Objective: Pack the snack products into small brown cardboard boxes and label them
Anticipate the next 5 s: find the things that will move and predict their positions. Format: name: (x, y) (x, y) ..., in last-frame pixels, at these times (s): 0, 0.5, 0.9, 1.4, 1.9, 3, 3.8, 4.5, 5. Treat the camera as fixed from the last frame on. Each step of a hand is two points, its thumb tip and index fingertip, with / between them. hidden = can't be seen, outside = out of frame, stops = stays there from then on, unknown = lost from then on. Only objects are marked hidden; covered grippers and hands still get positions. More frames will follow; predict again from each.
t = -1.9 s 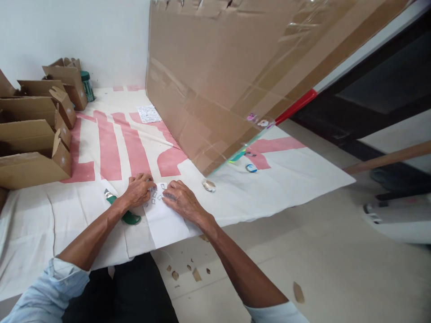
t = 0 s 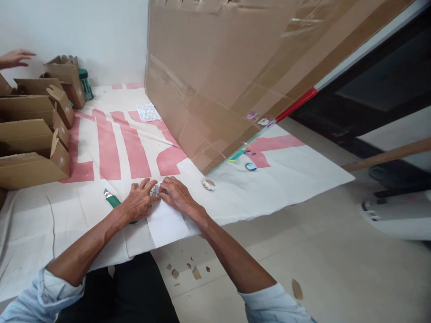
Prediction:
left hand: (148, 204)/(158, 202) (146, 204)/(159, 202) (143, 201)/(159, 198) (143, 199)/(158, 196) (150, 196)/(162, 194) (141, 187)/(154, 183) (135, 214)/(149, 208) (153, 246)/(158, 244) (155, 246)/(158, 245)
right hand: (159, 193)/(160, 195) (178, 182)/(176, 186) (169, 193)/(165, 193) (165, 193)/(161, 197) (162, 194)/(160, 199) (174, 200)/(168, 202) (166, 191)/(159, 191) (181, 198)/(171, 196) (174, 200)/(164, 200)

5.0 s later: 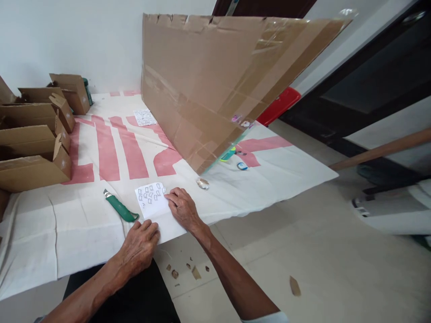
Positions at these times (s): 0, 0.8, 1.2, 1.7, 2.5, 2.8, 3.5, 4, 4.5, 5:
white label sheet: (160, 213) (159, 210) (159, 208) (159, 208) (161, 202) (159, 202) (160, 200) (160, 202) (160, 204) (163, 213)
left hand: (154, 243)/(157, 242) (158, 238)/(160, 241) (158, 239)/(159, 241) (158, 239)/(159, 242) (155, 238)/(164, 231) (151, 242)/(163, 230) (151, 240)/(163, 229) (148, 242)/(162, 230) (149, 244)/(162, 231) (146, 268)/(155, 252)
right hand: (171, 200)/(162, 199) (162, 208)/(151, 206) (157, 210)/(147, 209) (158, 211)/(148, 210) (177, 220)/(166, 215) (178, 212)/(167, 205) (165, 169)/(160, 167) (188, 191)/(185, 184) (192, 182)/(191, 183) (199, 185)/(194, 188)

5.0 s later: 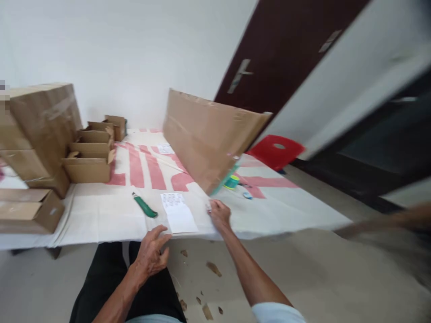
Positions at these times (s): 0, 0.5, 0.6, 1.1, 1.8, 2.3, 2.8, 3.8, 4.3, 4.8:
white label sheet: (178, 213) (178, 213) (178, 213) (178, 213) (186, 215) (187, 209) (185, 204) (173, 222) stops
small taped brown cardboard box: (28, 211) (28, 211) (28, 211) (27, 216) (76, 215) (78, 212) (80, 213) (119, 220) (130, 215) (121, 213)
left hand: (164, 248)/(172, 237) (122, 246)/(127, 234) (97, 239)/(99, 228) outside (56, 213)/(43, 214) (58, 214)/(45, 212) (64, 216)/(50, 214) (87, 246)/(77, 215) (104, 251)/(89, 213) (102, 247)/(87, 212)
right hand: (210, 198)/(207, 203) (204, 206)/(207, 198) (197, 204)/(200, 196) (149, 219)/(151, 218) (167, 217)/(165, 214) (186, 220)/(187, 214) (183, 217)/(184, 212) (140, 215)/(136, 207) (155, 208)/(151, 205) (150, 203)/(148, 201)

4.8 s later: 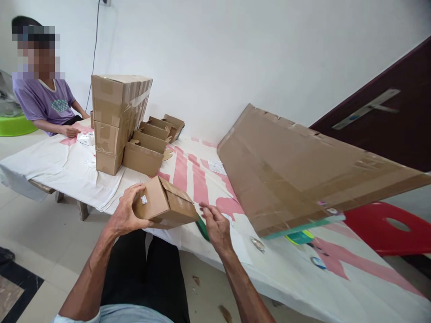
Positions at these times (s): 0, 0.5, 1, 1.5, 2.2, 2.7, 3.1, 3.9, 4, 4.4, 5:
white label sheet: (237, 240) (237, 240) (237, 240) (237, 240) (234, 229) (227, 227) stops
left hand: (151, 224)/(147, 189) (167, 228)/(163, 191) (168, 228)/(165, 189) (168, 229)/(165, 192) (142, 207)/(137, 180) (145, 207)/(137, 179) (145, 207)/(138, 179) (141, 208)/(135, 180) stops
right hand: (203, 207)/(198, 204) (161, 201)/(162, 201) (164, 201)/(162, 206) (170, 188)/(168, 194) (255, 224)/(253, 230) (233, 223)/(229, 225) (241, 234)/(234, 234) (225, 223)/(219, 224) (223, 223)/(218, 225) (223, 221)/(217, 222) (219, 223)/(216, 226)

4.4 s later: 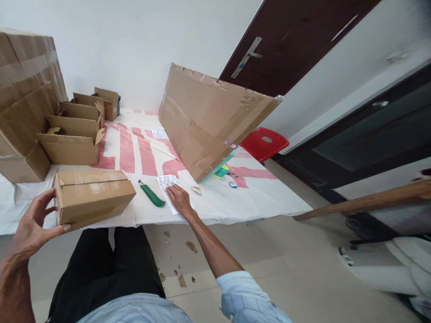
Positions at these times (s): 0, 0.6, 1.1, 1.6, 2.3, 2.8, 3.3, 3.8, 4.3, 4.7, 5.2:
white label sheet: (171, 193) (170, 193) (170, 193) (170, 191) (170, 192) (168, 197) (154, 218) stops
small taped brown cardboard box: (94, 197) (94, 197) (95, 197) (95, 198) (95, 198) (91, 202) (88, 205) (85, 207) (83, 213) stops
left hand: (70, 222)/(56, 190) (70, 222)/(57, 190) (71, 221)/(58, 190) (72, 222)/(59, 191) (71, 222)/(59, 190) (73, 229)/(58, 194) (89, 231)/(71, 198) (77, 231)/(62, 202) (65, 234)/(47, 209) (65, 237)/(46, 218) (63, 232)/(53, 213)
right hand: (168, 189)/(164, 192) (165, 192)/(164, 196) (166, 198)/(161, 197) (167, 198)/(162, 196) (167, 197)/(163, 190) (166, 195)/(162, 192) (106, 192)/(99, 186) (110, 195)/(104, 189) (116, 193)/(114, 188) (115, 198)/(112, 189) (149, 181)/(146, 180)

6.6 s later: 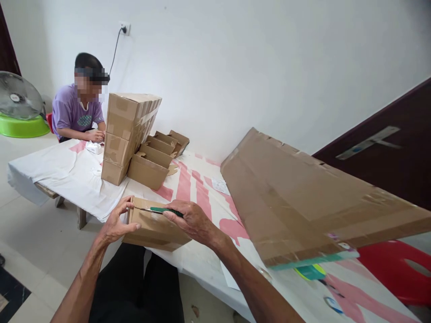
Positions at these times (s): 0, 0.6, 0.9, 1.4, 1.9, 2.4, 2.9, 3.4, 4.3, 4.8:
green utility knife: (164, 211) (158, 208) (159, 209) (175, 214) (208, 229) (203, 242) (203, 242) (203, 242) hidden hidden
left hand: (138, 225)/(136, 211) (139, 226)/(136, 211) (139, 226)/(136, 212) (139, 226)/(138, 206) (141, 226)/(139, 197) (139, 221)/(140, 192) (143, 221)/(144, 191) (145, 229)/(146, 195) stops
right hand: (165, 211)/(159, 212) (159, 209)/(162, 212) (160, 208)/(165, 213) (179, 213)/(182, 217) (207, 230)/(204, 228) (198, 217)/(194, 215) (188, 198)/(192, 210) (184, 202)/(183, 202) (163, 212)/(155, 215) (164, 215)/(156, 217)

